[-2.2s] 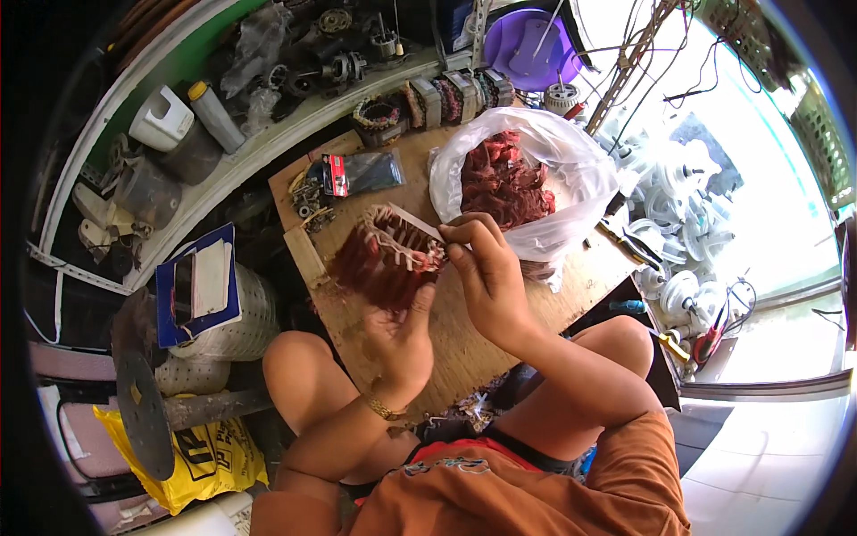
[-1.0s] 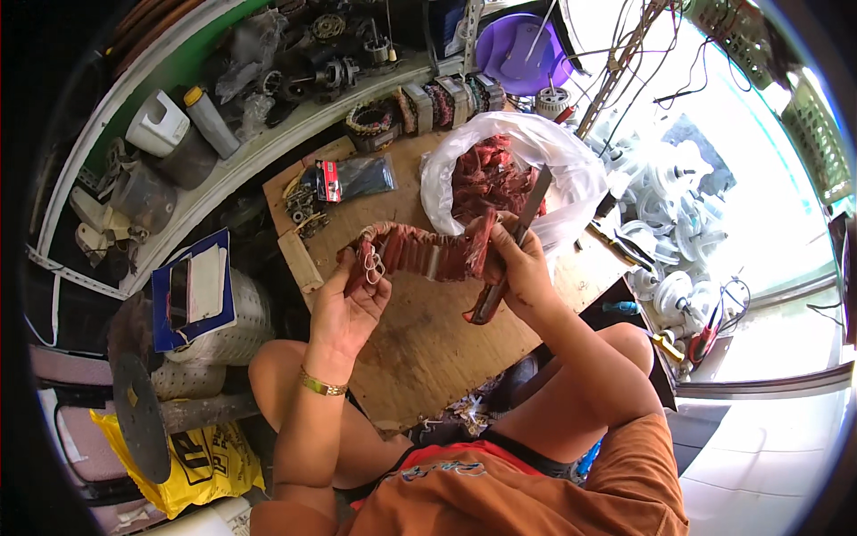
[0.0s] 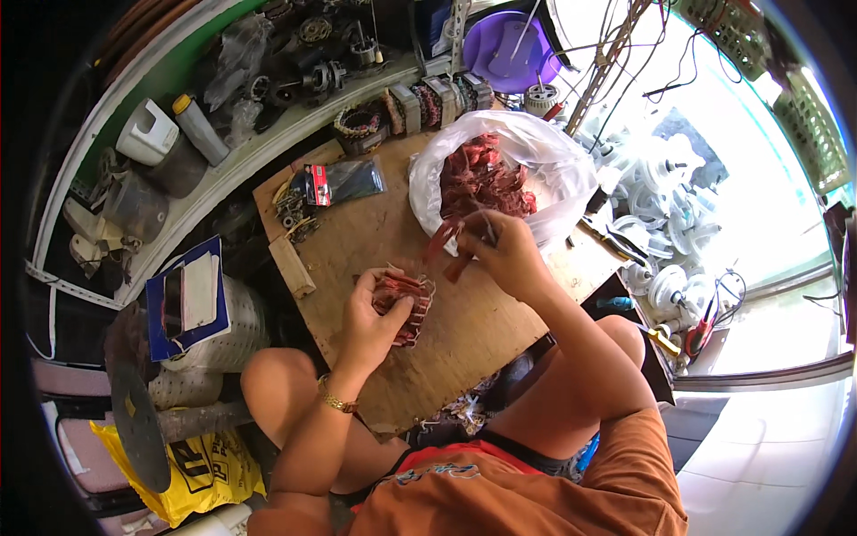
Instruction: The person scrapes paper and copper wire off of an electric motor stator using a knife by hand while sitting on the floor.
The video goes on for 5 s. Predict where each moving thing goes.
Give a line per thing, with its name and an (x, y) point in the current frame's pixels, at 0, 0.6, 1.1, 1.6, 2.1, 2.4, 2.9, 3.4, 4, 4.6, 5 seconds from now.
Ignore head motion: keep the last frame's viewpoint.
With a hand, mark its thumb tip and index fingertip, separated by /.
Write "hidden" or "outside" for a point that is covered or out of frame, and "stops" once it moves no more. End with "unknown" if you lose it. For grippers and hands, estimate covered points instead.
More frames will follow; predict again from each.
knife with reddish handle: (490, 236) (464, 254) (526, 210) (565, 178) (526, 247) (479, 282) (452, 295) (454, 300) (437, 296) (450, 273) (443, 290)
string-laced copper winding bundle: (404, 306) (439, 331) (439, 331) (439, 331) (425, 286) (419, 305) (399, 285) (399, 287) (382, 281) (405, 300) (391, 274)
small clump of copper wire strands: (449, 251) (450, 269) (466, 228) hidden hidden hidden hidden hidden hidden hidden hidden
left hand: (406, 296)/(401, 274) (432, 287)/(434, 267) (402, 278)/(404, 282) (428, 322)/(419, 305) (424, 307)/(424, 290) (415, 294)/(422, 268) (409, 296)/(410, 276) (415, 307)/(414, 279) (412, 308)/(401, 274) (388, 280)/(413, 267) (399, 292)/(405, 273)
right hand: (461, 240)/(464, 232) (451, 283)/(445, 241) (486, 228)/(486, 191) (536, 167)/(543, 146) (487, 247)/(483, 228) (448, 291)/(447, 282) (437, 309)/(435, 262) (441, 316)/(441, 270) (425, 310)/(432, 280) (428, 283)/(436, 274) (429, 302)/(426, 250)

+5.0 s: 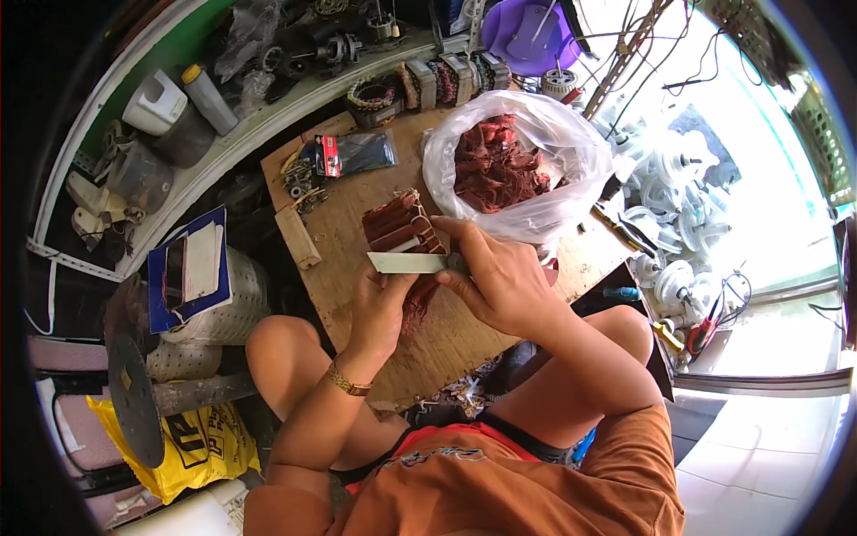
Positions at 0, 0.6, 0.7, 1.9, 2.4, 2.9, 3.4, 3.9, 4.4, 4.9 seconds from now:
knife with reddish handle: (458, 263) (464, 269) (464, 269) (467, 239) (459, 258) (446, 260) (459, 247) (470, 268) (457, 266) (470, 249)
string-laced copper winding bundle: (404, 244) (408, 248) (408, 245) (403, 240) (397, 228) (388, 237) (400, 249) (411, 255) (406, 256) (416, 261)
right hand: (442, 274)/(443, 221) (449, 285)/(453, 226) (448, 286)/(454, 233) (464, 252)/(461, 225) (449, 274)/(450, 227) (437, 276)/(436, 234) (446, 248)/(440, 229) (465, 284)/(454, 239) (451, 283)/(445, 241) (460, 250)/(450, 238)

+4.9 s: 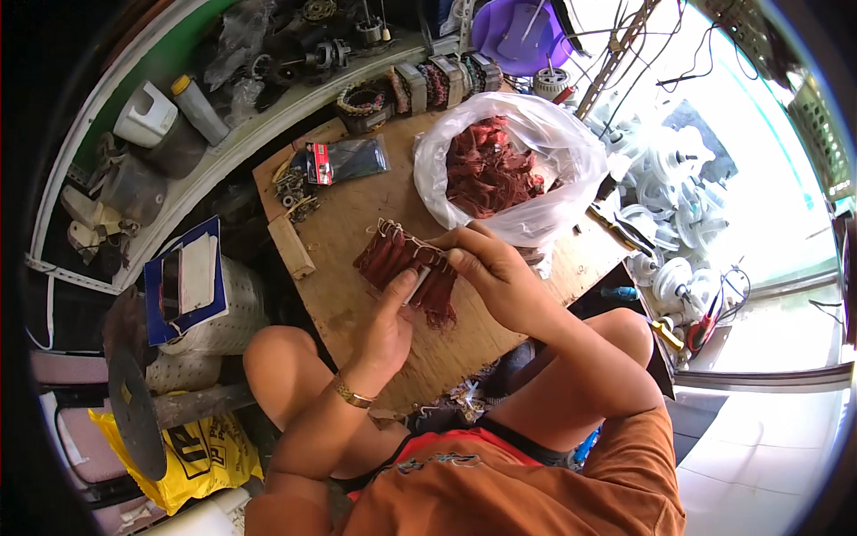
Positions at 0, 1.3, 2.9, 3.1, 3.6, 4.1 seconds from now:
knife with reddish handle: (462, 257) (464, 267) (463, 273) (481, 278) (489, 251) (488, 257)
left hand: (409, 275)/(414, 248) (398, 274)/(418, 248) (378, 260)/(412, 250) (388, 264)/(411, 248) (418, 281)/(422, 245) (404, 267)/(408, 237)
right hand: (452, 259)/(442, 246) (456, 278)/(448, 258) (456, 284)/(451, 259) (460, 294)/(463, 257) (451, 259)/(458, 269) (463, 265)/(464, 237)

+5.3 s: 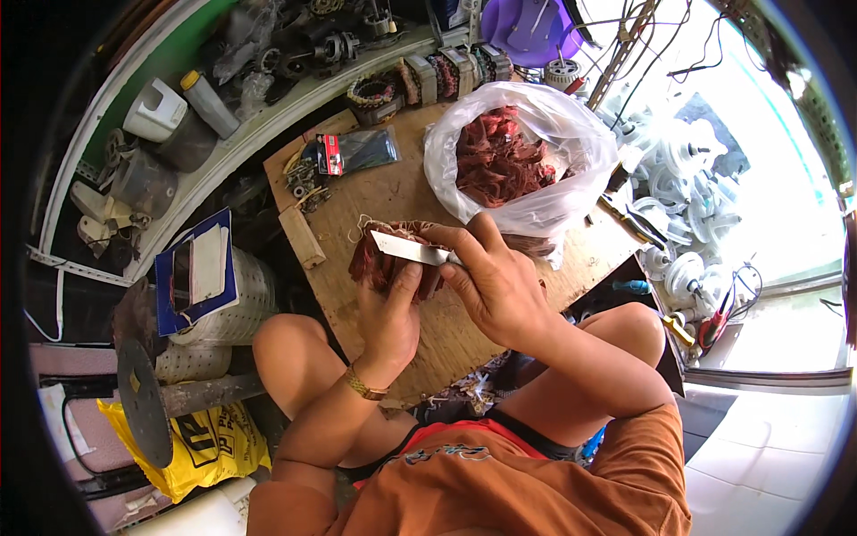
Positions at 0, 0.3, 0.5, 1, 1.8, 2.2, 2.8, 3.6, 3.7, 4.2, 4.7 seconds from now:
knife with reddish handle: (455, 259) (451, 260) (453, 254) (476, 251) (490, 248) (496, 248) (496, 268) (501, 255) (488, 264) (493, 256) (496, 255)
string-laced copper winding bundle: (399, 260) (401, 266) (406, 265) (425, 258) (442, 257) (451, 277) (448, 316) (460, 294) (460, 322) (442, 297) (443, 291)
left hand: (411, 263)/(401, 234) (419, 277)/(398, 240) (421, 268)/(404, 231) (425, 265)/(425, 227) (391, 239)/(430, 239) (453, 275)/(432, 246) (449, 326)/(434, 281) (421, 294)/(431, 290) (435, 309)/(447, 306) (423, 269)/(419, 274) (409, 267)/(405, 272)
right hand: (442, 271)/(432, 237) (440, 276)/(434, 247) (445, 265)/(440, 240) (467, 240)/(451, 247) (464, 263)/(462, 249) (461, 260)/(461, 262) (463, 287)/(464, 304) (458, 268)/(460, 277) (458, 277)/(465, 290) (457, 272)/(456, 274) (459, 275)/(463, 278)

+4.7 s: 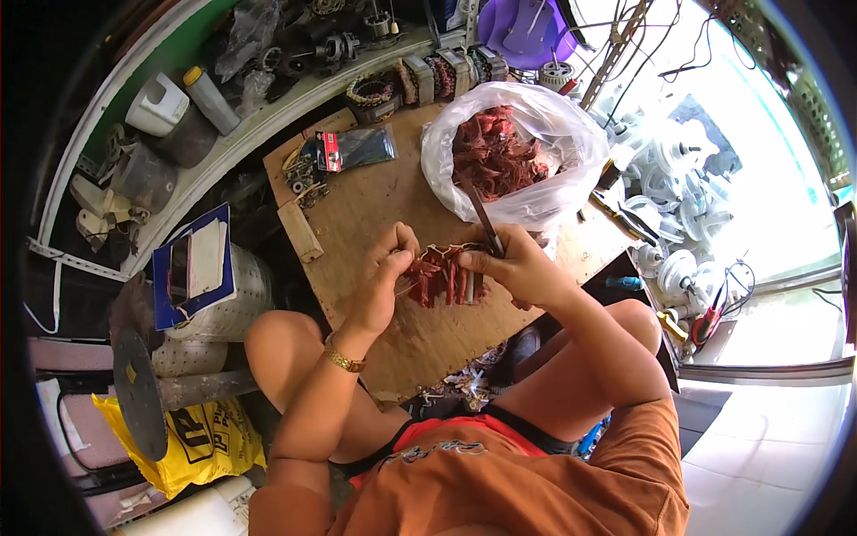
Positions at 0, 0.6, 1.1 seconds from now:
knife with reddish handle: (494, 243) (484, 234) (469, 255)
string-laced copper winding bundle: (443, 277) (438, 261) (429, 254)
left hand: (410, 253)/(406, 259) (451, 277)/(433, 236) (437, 271)/(410, 248)
right hand: (458, 261)/(462, 266) (475, 238)/(471, 203) (463, 268)/(448, 233)

